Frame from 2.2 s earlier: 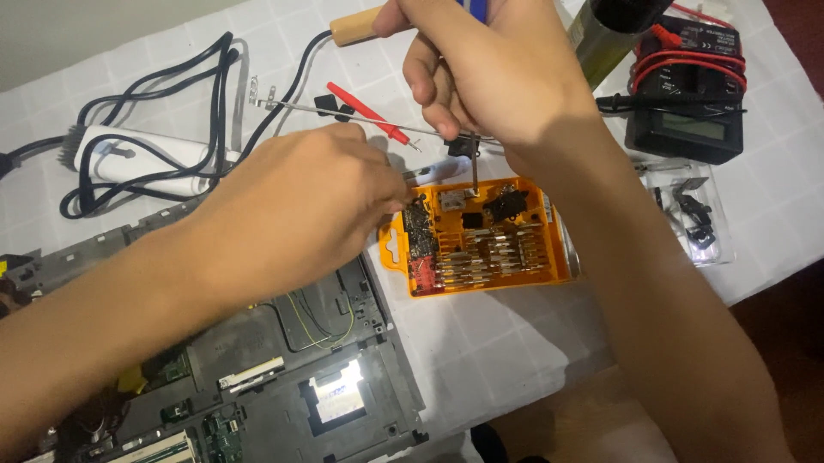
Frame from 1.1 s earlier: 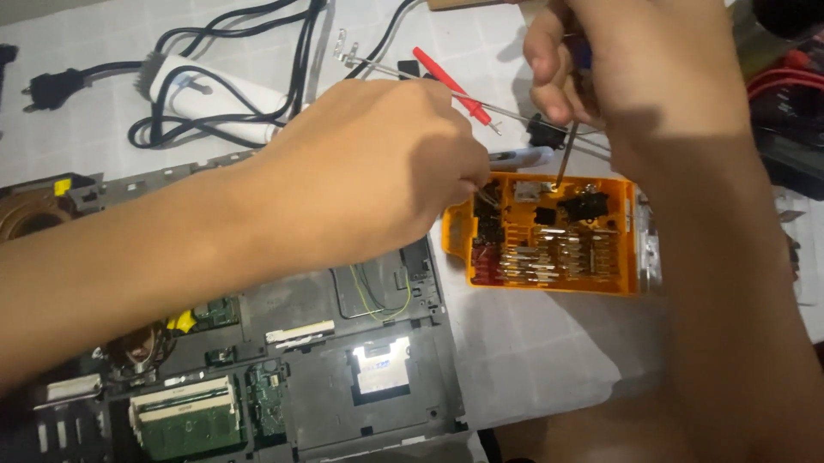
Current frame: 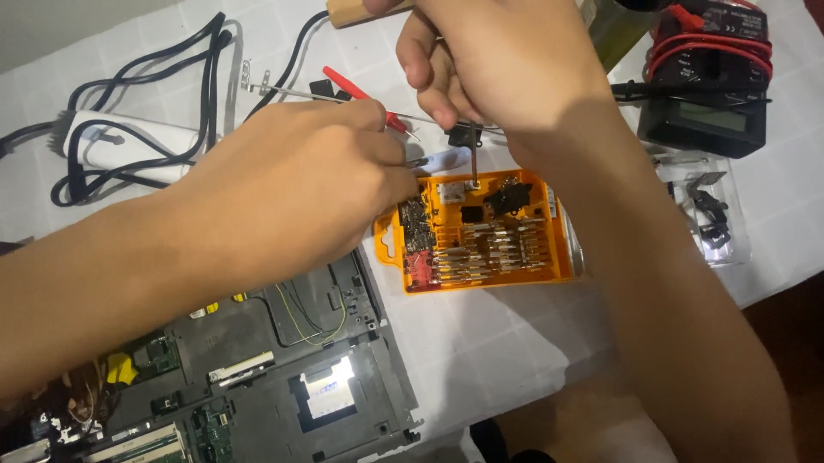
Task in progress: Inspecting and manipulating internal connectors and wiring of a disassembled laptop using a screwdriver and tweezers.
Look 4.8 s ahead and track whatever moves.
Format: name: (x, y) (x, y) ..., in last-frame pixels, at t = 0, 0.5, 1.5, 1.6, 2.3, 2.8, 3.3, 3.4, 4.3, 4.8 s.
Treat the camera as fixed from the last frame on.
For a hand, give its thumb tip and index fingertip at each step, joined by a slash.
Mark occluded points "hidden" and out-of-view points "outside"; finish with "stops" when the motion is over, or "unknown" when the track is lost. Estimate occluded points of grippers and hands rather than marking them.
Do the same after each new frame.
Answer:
blue and grey screwdriver: (472, 144) (472, 139) (419, 93) (405, 105) (374, 137) (335, 151) (347, 152) (338, 154) (304, 207) (277, 265)
curved metal tweezers: hidden hidden hidden hidden hidden hidden hidden hidden (152, 342) (51, 296)
left hand: (355, 190)/(358, 205) (371, 186)/(373, 204) (274, 312)/(300, 299) (278, 317)/(295, 301) (280, 310)/(298, 296) (271, 316)/(300, 296) (265, 317)/(293, 296) (268, 311)/(286, 294) (222, 347)/(193, 352) (171, 217)/(87, 117)
right hand: (394, 7)/(403, 45) outside/(359, 26) (389, 15)/(351, 79) (369, 23)/(348, 100) (322, 21)/(332, 131) (248, 98)/(305, 204) (262, 135)/(318, 223) (253, 142)/(317, 225) (253, 297)/(280, 279) (230, 307)/(261, 293)

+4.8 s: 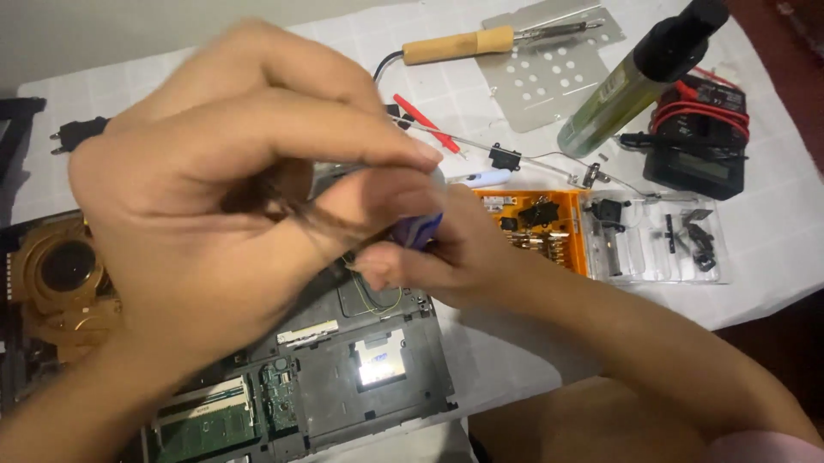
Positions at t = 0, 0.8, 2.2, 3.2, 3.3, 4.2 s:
blue and grey screwdriver: (415, 229) (392, 221) hidden (400, 267) (397, 264) (541, 127)
curved metal tweezers: (303, 221) (290, 222) (320, 231) (269, 208) (254, 209) hidden
left hand: (378, 181)/(357, 114) (393, 174)/(440, 131) (453, 254)/(468, 220) (416, 252)/(473, 259) (407, 252)/(472, 267) (335, 181)/(373, 170)
right hand: (364, 260)/(368, 260) (415, 233)/(376, 218) (400, 291)/(397, 273) (417, 272)/(400, 257) (406, 269)/(394, 253) (521, 152)/(498, 107)

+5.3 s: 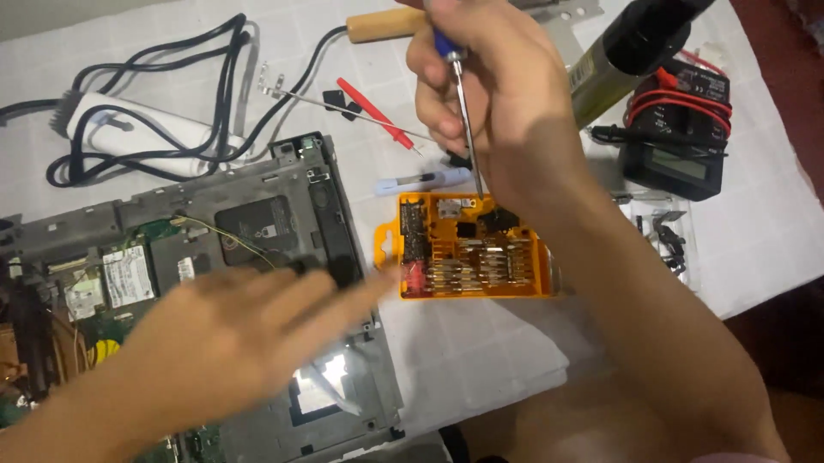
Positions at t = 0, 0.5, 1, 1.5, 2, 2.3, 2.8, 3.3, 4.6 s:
blue and grey screwdriver: (448, 45) (445, 59) (458, 78) (457, 64) (456, 66) (456, 68) (454, 67) (452, 63) (301, 191)
curved metal tweezers: (328, 386) (362, 342) (391, 303) (417, 270) (410, 257) hidden hidden hidden (136, 288)
left hand: (311, 312)/(396, 287) outside unknown
right hand: (438, 5)/(419, 32) (455, 24)/(445, 57) (460, 46)/(443, 70) (472, 28)/(446, 65) (472, 35)/(443, 65) (471, 38)/(446, 68) (467, 34)/(444, 65) (462, 28)/(449, 66) (236, 260)/(284, 226)

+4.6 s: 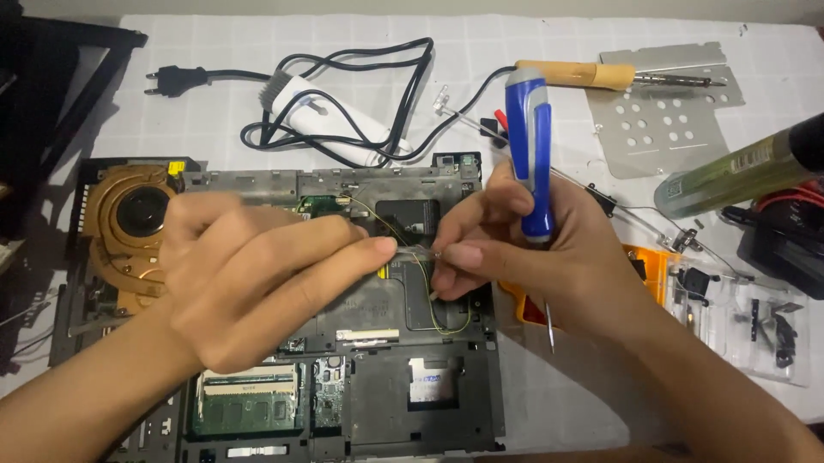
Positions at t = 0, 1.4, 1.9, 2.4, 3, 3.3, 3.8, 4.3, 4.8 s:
blue and grey screwdriver: (534, 206) (496, 158) (461, 208) (503, 181) (511, 69) (502, 65) (500, 71) (500, 67) (493, 121)
curved metal tweezers: (399, 253) (376, 156) (367, 150) (337, 141) (415, 82) (421, 93) (424, 107) (426, 106) (460, 63)
left hand: (362, 261)/(387, 238) (349, 158)/(360, 151) (340, 151)/(353, 144) (315, 147)/(341, 121) (543, 70)/outside (515, 54)/(539, 14) (517, 44)/(541, 16) (520, 67)/outside (551, 62)/outside
right hand: (449, 250)/(508, 231) (485, 198)/(495, 158) (494, 202)/(490, 202) (512, 196)/(513, 195) (457, 138)/(439, 123) (468, 115)/(456, 83) (462, 115)/(460, 79) (458, 123)/(452, 102) (503, 136)/(491, 66)

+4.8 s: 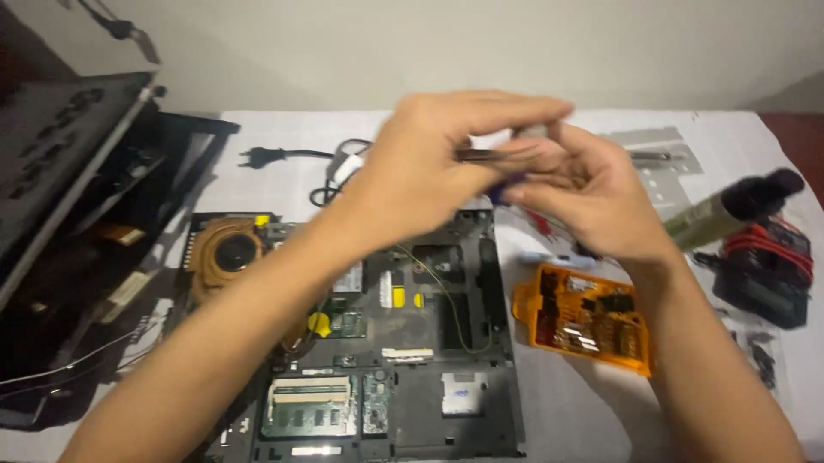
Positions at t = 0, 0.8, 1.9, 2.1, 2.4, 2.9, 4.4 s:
blue and grey screwdriver: (502, 186) (517, 171) (521, 169) (526, 172) (540, 166) (514, 172) (477, 226)
curved metal tweezers: (483, 156) (493, 152) (524, 118) (519, 125) (533, 134) (532, 95) hidden
left hand: (534, 155)/(570, 110) (550, 153)/(574, 117) (546, 138)/(541, 131) (555, 148)/(540, 149) (547, 151)/(562, 126) (546, 143)/(543, 137) (162, 314)/(182, 290)
right hand: (509, 196)/(499, 154) (487, 204)/(492, 148) (482, 196)/(492, 139) (494, 193)/(486, 147) (509, 194)/(505, 154) (481, 194)/(501, 133) (470, 262)/(502, 248)

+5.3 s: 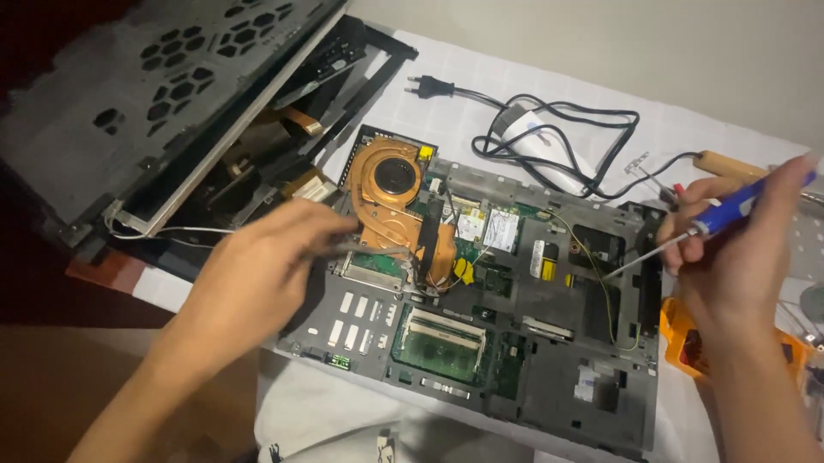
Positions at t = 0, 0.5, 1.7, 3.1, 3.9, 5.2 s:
blue and grey screwdriver: (718, 217) (700, 216) (687, 224) (693, 225) (694, 225) (688, 229)
curved metal tweezers: (360, 248) (334, 261) (392, 271) (413, 269) (440, 236) (390, 216)
wire bundle wrapped in black tape: (430, 231) (430, 231) (430, 231) (437, 234) (423, 240) (379, 199)
left hand: (295, 257)/(351, 229) (292, 267)/(351, 218) (386, 255)/(390, 244) (416, 259)/(431, 234) (462, 237)/(406, 252) (402, 221)/(383, 180)
right hand: (797, 162)/(683, 204) (779, 170)/(673, 203) (763, 172)/(662, 210) (784, 168)/(670, 208) (786, 168)/(670, 206) (771, 174)/(660, 215)

